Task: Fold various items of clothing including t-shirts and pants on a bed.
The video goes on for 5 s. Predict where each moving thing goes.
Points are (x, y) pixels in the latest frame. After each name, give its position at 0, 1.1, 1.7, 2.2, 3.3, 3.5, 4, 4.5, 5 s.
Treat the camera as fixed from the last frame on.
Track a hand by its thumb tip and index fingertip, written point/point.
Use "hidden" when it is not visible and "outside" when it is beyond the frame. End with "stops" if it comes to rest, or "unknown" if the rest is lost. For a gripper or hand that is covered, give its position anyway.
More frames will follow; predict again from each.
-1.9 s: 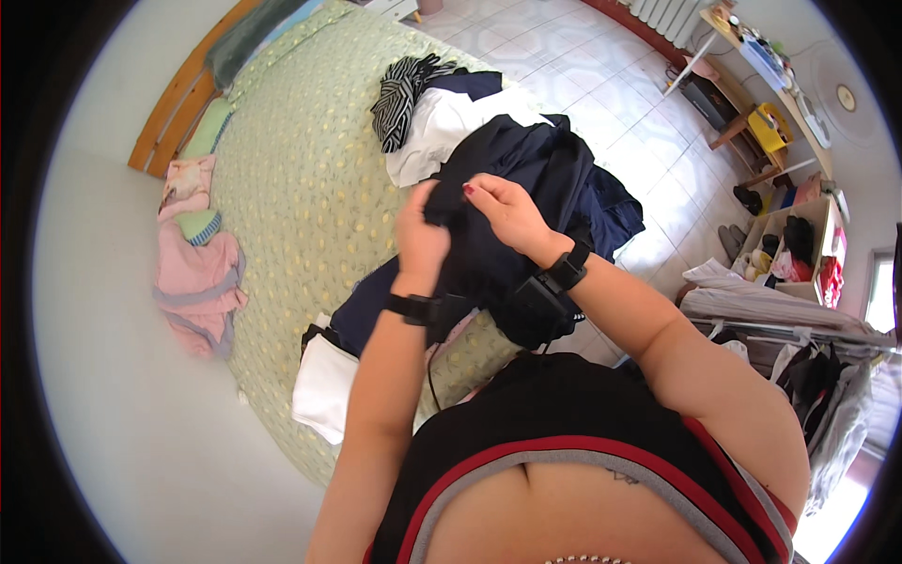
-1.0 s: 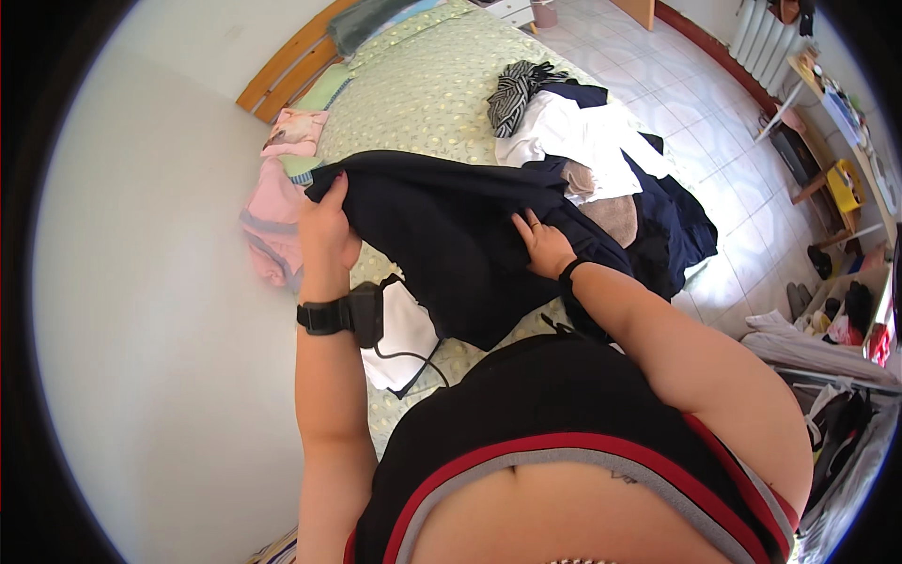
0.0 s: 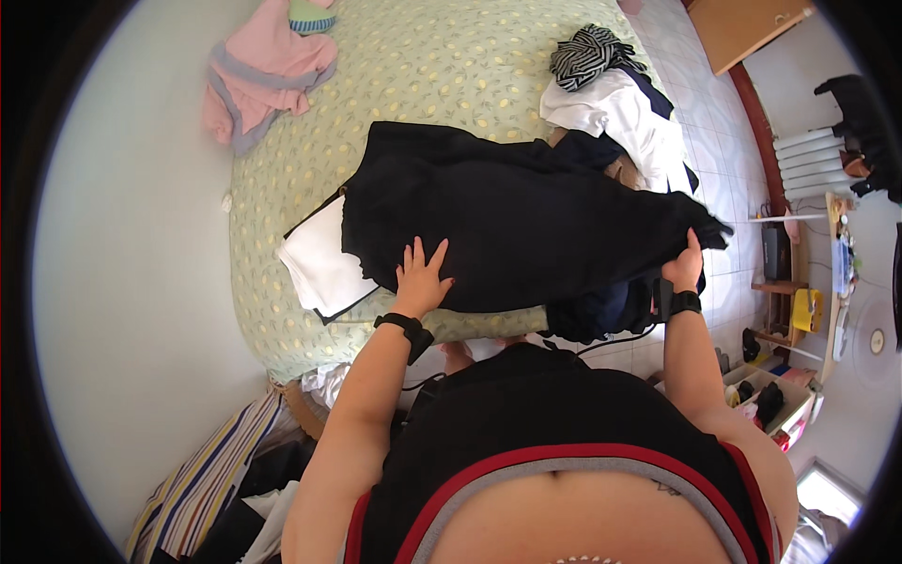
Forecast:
black pants: (500, 223) (487, 202) (490, 62) (469, 32) (444, 240) (385, 245) (401, 227) (453, 222) (454, 216)
left hand: (447, 281)/(442, 241) (336, 195)/(340, 201) (136, 98)/(152, 90) (177, 56)/(188, 51) (319, 283)/(316, 285) (321, 285)/(317, 285) (332, 290)/(323, 279) (409, 251)/(417, 205) (482, 294)/(501, 265)
right hand: (679, 232)/(678, 221) (662, 223)/(667, 217) (804, 145)/(799, 143) (797, 137)/(791, 127) (600, 217)/(608, 184) (400, 245)/(364, 214) (406, 314)/(378, 282) (464, 328)/(454, 302) (531, 258)/(527, 247)

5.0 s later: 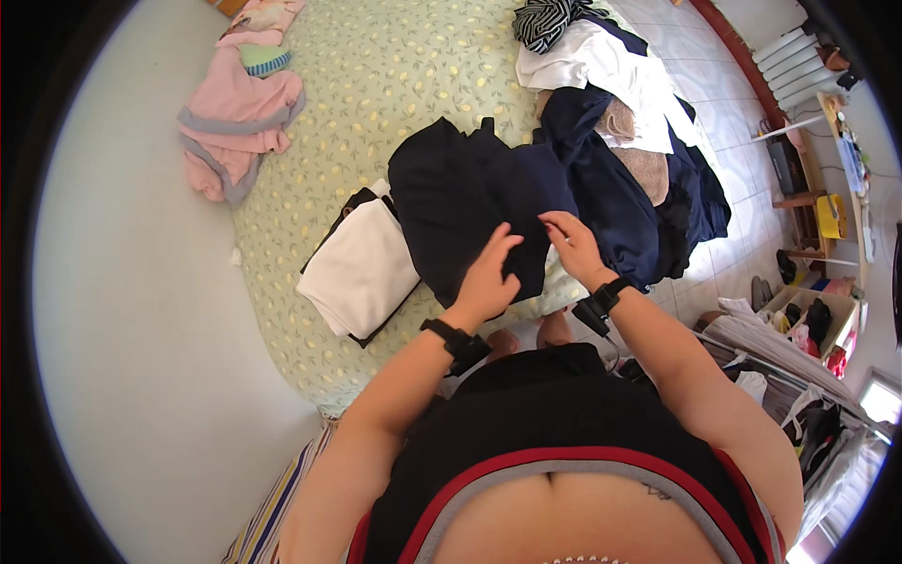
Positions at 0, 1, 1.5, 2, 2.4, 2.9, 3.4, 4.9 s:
black pants: (462, 204) (466, 216) (388, 257) (261, 298) (345, 267) (300, 306) (306, 301) (339, 273)
left hand: (512, 277)/(523, 242) (518, 324)/(537, 301) (484, 351)/(503, 338) (312, 412)/(318, 393) (368, 323)/(365, 310) (405, 300)/(381, 281) (352, 294)/(333, 278) (408, 314)/(356, 285)
right hand: (552, 227)/(545, 216) (466, 129)/(488, 140) (377, 206)/(376, 197) (360, 198)/(338, 200) (474, 209)/(477, 195) (350, 332)/(334, 324) (386, 343)/(371, 341) (394, 270)/(344, 245)

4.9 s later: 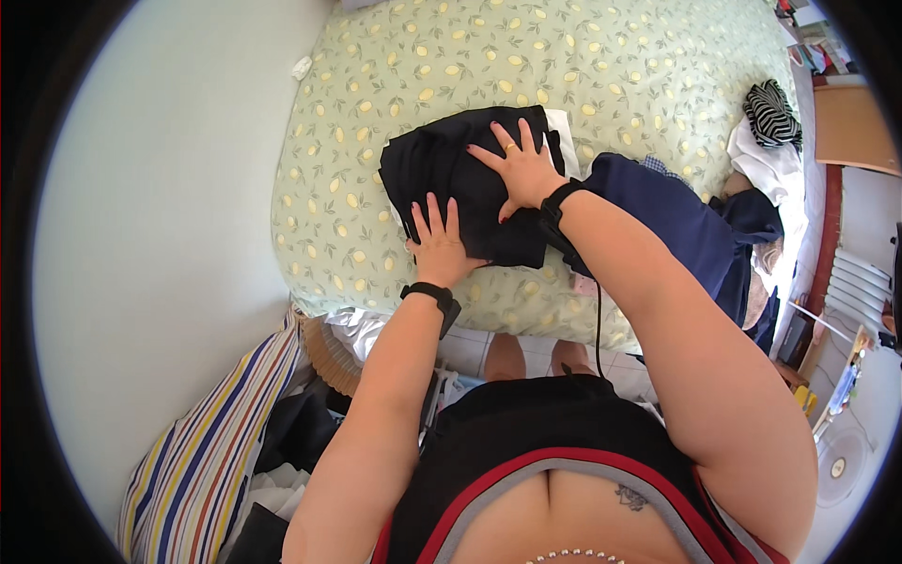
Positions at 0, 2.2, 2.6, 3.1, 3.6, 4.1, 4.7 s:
black pants: (465, 183) (543, 206) stops
navy top with striped cuffs: (744, 240) (762, 363) (829, 391) (850, 350) (866, 305) (882, 272) (879, 276)
left hand: (481, 267)/(448, 199) (716, 337)/(714, 308) (847, 370)/(839, 361) unknown
right hand: (509, 216)/(473, 148) (773, 356)/(776, 350) (854, 412)/(862, 402) (848, 387)/(848, 367) (845, 367)/(848, 346) unknown

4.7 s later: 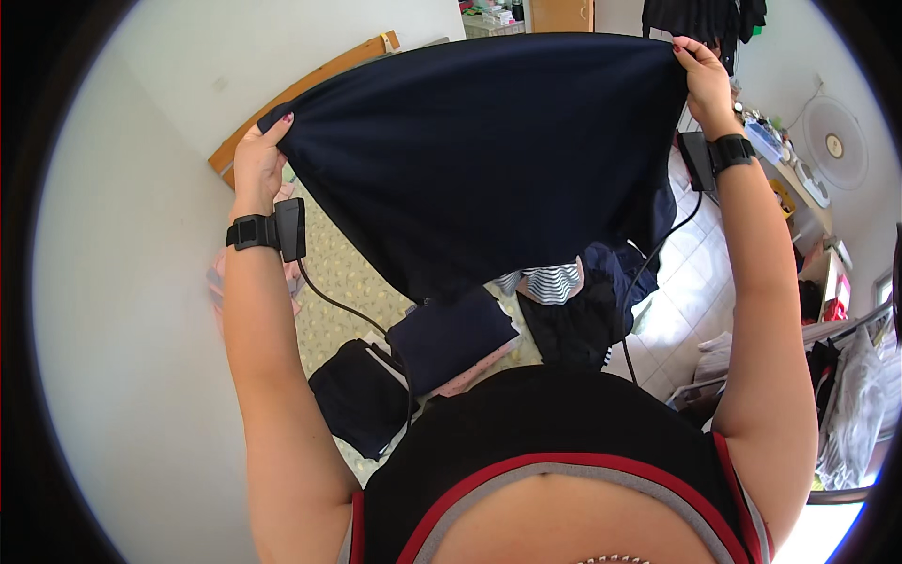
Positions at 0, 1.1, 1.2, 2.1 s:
navy top with striped cuffs: (486, 162) (486, 220) (488, 205) (329, 292)
left hand: (289, 115)/(291, 111) (469, 139)/(454, 107) (451, 130)/(428, 100) (253, 349)/(259, 348)
right hand: (677, 47)/(674, 38) (452, 93)/(458, 109) (481, 117)/(487, 72) (505, 292)/(525, 270)

